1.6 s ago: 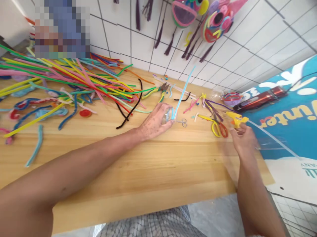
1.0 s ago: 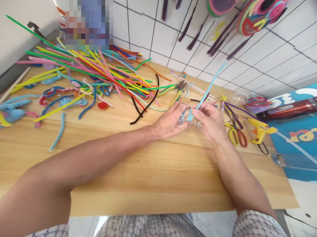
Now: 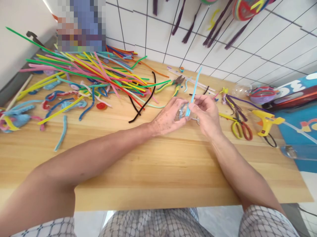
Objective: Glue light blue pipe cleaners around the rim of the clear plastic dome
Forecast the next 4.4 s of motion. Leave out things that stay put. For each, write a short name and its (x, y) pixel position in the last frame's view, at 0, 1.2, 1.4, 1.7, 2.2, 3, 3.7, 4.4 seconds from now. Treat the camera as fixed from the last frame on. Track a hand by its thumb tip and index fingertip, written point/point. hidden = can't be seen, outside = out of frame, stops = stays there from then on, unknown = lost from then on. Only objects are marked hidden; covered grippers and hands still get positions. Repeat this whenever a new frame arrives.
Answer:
clear plastic dome: (184, 111) (182, 110) (182, 110) (183, 111) (183, 110) (217, 92) (266, 76) (264, 54)
long light blue pipe cleaner: (193, 95) (184, 109) (184, 109) (185, 110) (185, 108) (232, 89) (311, 61) (300, 46)
left hand: (188, 118)/(190, 105) (185, 112)/(185, 101) (186, 112)/(185, 101) (188, 109)/(186, 102) (189, 107)/(186, 102) (192, 111)/(188, 103) (243, 148)/(228, 146) (233, 137)/(226, 137)
right hand: (188, 103)/(192, 99) (183, 116)/(183, 102) (183, 116)/(183, 102) (184, 115)/(183, 102) (179, 123)/(183, 100) (214, 101)/(222, 80) outside/(261, 50) (289, 55)/(270, 31)

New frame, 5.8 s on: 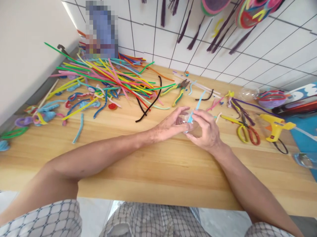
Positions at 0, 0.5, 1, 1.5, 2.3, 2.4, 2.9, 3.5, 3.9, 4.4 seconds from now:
long light blue pipe cleaner: (194, 113) (191, 115) (190, 117) (190, 116) (190, 117) (190, 117) (189, 116) (190, 111) (190, 111) (198, 103)
left hand: (194, 127)/(192, 109) (189, 120)/(188, 109) (190, 134)/(189, 108) (191, 129)/(189, 110) (188, 124)/(188, 111) (190, 130)/(189, 110) (188, 125)/(188, 112) (191, 127)/(188, 112) (188, 128)/(187, 112) (186, 128)/(190, 112)

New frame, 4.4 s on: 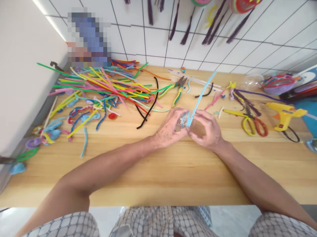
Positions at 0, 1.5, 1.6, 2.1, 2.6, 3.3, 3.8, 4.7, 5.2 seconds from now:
long light blue pipe cleaner: (197, 103) (197, 101) (198, 101) (201, 103) (199, 101) (195, 100) (197, 99) (201, 97) (200, 97)
yellow hot glue gun: (285, 115) (285, 115) (285, 115) (285, 115) (280, 109) (225, 115) (222, 116) (224, 118) (225, 119)
right hand: (187, 130)/(193, 115) (185, 131)/(189, 115) (186, 132)/(190, 115) (252, 124)/(259, 123) (267, 105)/(277, 112) (209, 120)/(214, 115) (206, 121)/(210, 116) (210, 123)/(214, 116) (211, 124)/(216, 116)

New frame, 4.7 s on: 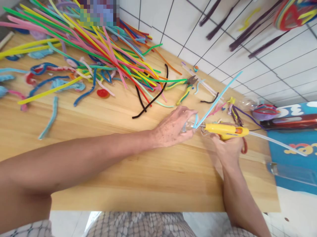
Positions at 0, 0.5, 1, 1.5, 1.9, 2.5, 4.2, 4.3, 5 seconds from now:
long light blue pipe cleaner: (215, 103) (215, 102) (215, 102) (215, 102) (215, 101) (212, 103) (211, 105) (211, 107) (209, 110)
yellow hot glue gun: (226, 131) (227, 131) (227, 132) (227, 132) (227, 132) (228, 131) hidden (269, 142) (272, 146)

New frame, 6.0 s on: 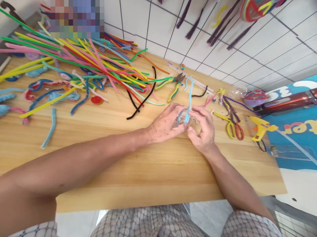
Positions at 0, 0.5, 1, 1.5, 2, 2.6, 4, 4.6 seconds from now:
right hand: (187, 127)/(187, 113) (183, 128)/(186, 112) (182, 128)/(186, 111) (182, 126)/(186, 110) (182, 126)/(185, 110) (182, 126)/(186, 110) (181, 128)/(186, 110) (180, 129)/(189, 109)

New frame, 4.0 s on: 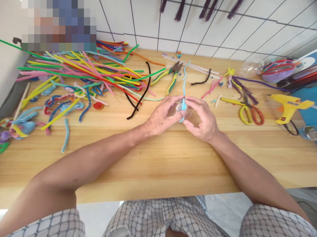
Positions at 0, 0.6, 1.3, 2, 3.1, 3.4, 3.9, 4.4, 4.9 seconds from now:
long light blue pipe cleaner: (184, 101) (184, 98) (185, 95) (194, 89) (190, 107) (189, 108) (188, 112) stops
left hand: (185, 114)/(187, 99) (185, 116)/(185, 98) (185, 120)/(185, 99) (188, 120)/(187, 102) (187, 123)/(190, 105) stops
right hand: (183, 121)/(184, 101) (182, 121)/(185, 99) (183, 122)/(184, 101) (191, 119)/(192, 101) (190, 113)/(188, 103) (190, 113)/(188, 104) (189, 114)/(189, 106) stops

